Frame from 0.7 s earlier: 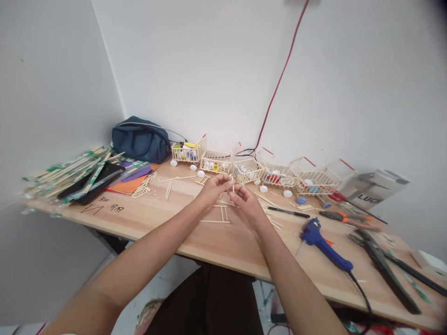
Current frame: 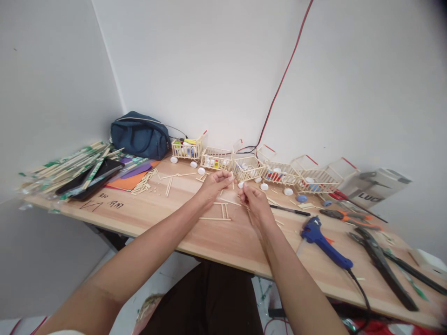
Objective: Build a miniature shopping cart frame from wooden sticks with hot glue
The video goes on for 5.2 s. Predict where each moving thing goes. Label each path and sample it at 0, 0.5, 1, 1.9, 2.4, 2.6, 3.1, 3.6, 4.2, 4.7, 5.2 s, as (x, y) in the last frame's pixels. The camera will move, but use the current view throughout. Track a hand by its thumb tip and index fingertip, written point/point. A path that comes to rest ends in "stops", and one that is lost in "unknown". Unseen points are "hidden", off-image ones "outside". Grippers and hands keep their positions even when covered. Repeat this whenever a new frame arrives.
short wooden stick: (233, 181) (234, 185) (236, 186) (225, 177) (223, 174) (224, 174) (227, 175) hidden hidden hidden hidden
short wooden stick: hidden hidden hidden hidden (243, 183) (247, 179) (240, 175) (229, 185) (238, 187) (244, 181) (267, 178)
left hand: (237, 179)/(232, 179) (241, 186)/(236, 185) (242, 188)/(236, 190) (226, 172)/(226, 176) (223, 172)/(225, 176) (225, 175)/(226, 179) (227, 175)/(228, 179) (222, 172)/(223, 174) (230, 174)/(226, 179) (238, 185)/(234, 190) (232, 186)/(231, 191)
right hand: (244, 182)/(240, 195) (237, 187)/(237, 197) (239, 186)/(240, 187) (237, 202)/(237, 205) (248, 188)/(245, 187) (249, 183)/(245, 189) (238, 177)/(237, 185) (225, 187)/(229, 195) (236, 187)/(239, 198) (243, 184)/(244, 195) (265, 182)/(264, 189)

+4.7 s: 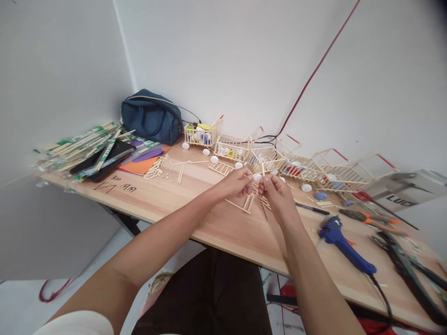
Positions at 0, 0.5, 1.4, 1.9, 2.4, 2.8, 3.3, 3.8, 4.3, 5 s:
short wooden stick: hidden hidden hidden hidden hidden (243, 165) (239, 161) (229, 161) (218, 160) (236, 159)
short wooden stick: (263, 173) (288, 171) (189, 148) (193, 162) (198, 177) stops
right hand: (262, 176)/(262, 187) (287, 175)/(283, 182) (201, 156)/(202, 162) unknown

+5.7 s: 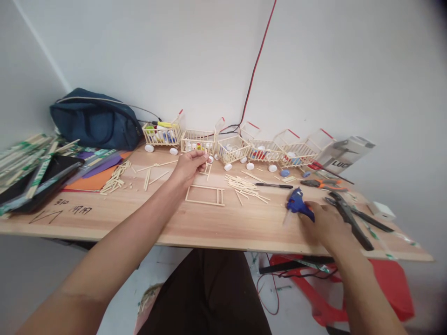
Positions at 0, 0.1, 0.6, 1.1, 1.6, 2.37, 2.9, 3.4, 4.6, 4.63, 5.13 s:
blue hot glue gun: (299, 204) (299, 205) (342, 182) (262, 167) (255, 171) (252, 174) (252, 174) (252, 173) (251, 174) (251, 174) (257, 172)
short wooden stick: (208, 160) (209, 162) (211, 162) (213, 161) (219, 162) stops
left hand: (213, 156)/(208, 156) (214, 156)/(209, 157) (217, 159)/(214, 161) (219, 166)/(215, 165) (220, 166)/(221, 167) stops
right hand: (302, 211)/(307, 204) (302, 210)/(305, 205) (322, 184)/(323, 189) (252, 170)/(249, 175) (251, 176)/(244, 187) (250, 176)/(245, 192) (249, 176)/(246, 195) (248, 177)/(247, 197) (248, 178)/(247, 198) (247, 178)/(248, 198) (251, 177)/(248, 193)

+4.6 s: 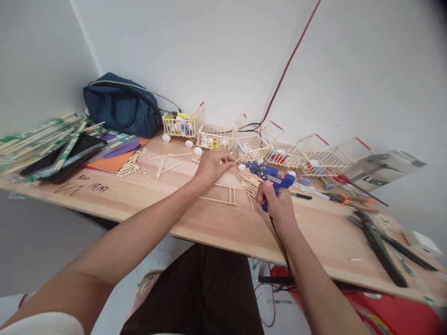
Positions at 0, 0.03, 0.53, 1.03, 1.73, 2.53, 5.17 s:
left hand: (235, 163)/(235, 165) (235, 163)/(235, 165) (237, 164)/(237, 166) (235, 162)/(235, 162) (234, 152)/(230, 154) stops
right hand: (265, 179)/(261, 201) (265, 179)/(261, 201) (269, 179)/(262, 196) (272, 182)/(261, 190) (266, 184)/(258, 196) (262, 184)/(258, 198) unknown

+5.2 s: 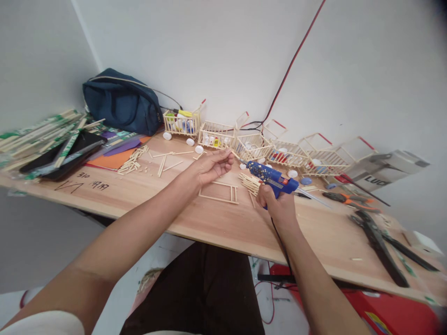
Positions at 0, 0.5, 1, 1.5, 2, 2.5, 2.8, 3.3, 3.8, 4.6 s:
blue hot glue gun: hidden hidden (272, 178) (278, 176) (275, 178) (314, 202) (325, 216) (326, 217) (329, 224) (329, 224)
short wooden stick: (235, 155) (234, 155) (235, 156) (235, 158) (237, 165) (238, 164) (239, 164) (240, 167) (239, 169) (239, 173)
left hand: (233, 151)/(231, 153) (232, 152)/(230, 154) (232, 152)/(230, 154) (236, 154)/(233, 157) (243, 165)/(236, 168) (247, 165)/(237, 167) (247, 166)/(238, 167) (249, 166)/(238, 167) (247, 168)/(238, 170) (247, 172)/(237, 173)

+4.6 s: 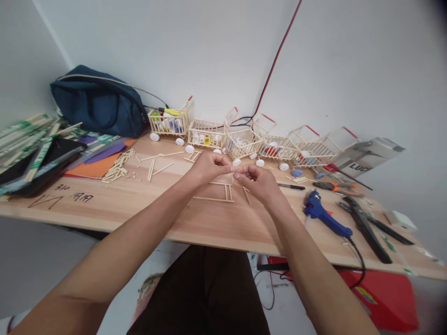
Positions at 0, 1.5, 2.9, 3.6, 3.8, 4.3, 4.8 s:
short wooden stick: (233, 171) (242, 172) (225, 179) stops
left hand: (240, 170)/(230, 172) (214, 175)/(218, 178) (217, 169)/(219, 174) (217, 169)/(219, 174) (217, 169)/(220, 174) (217, 170)/(219, 175) (214, 170)/(217, 177)
right hand: (235, 175)/(238, 177) (241, 172)/(245, 177) (229, 178)/(232, 186) stops

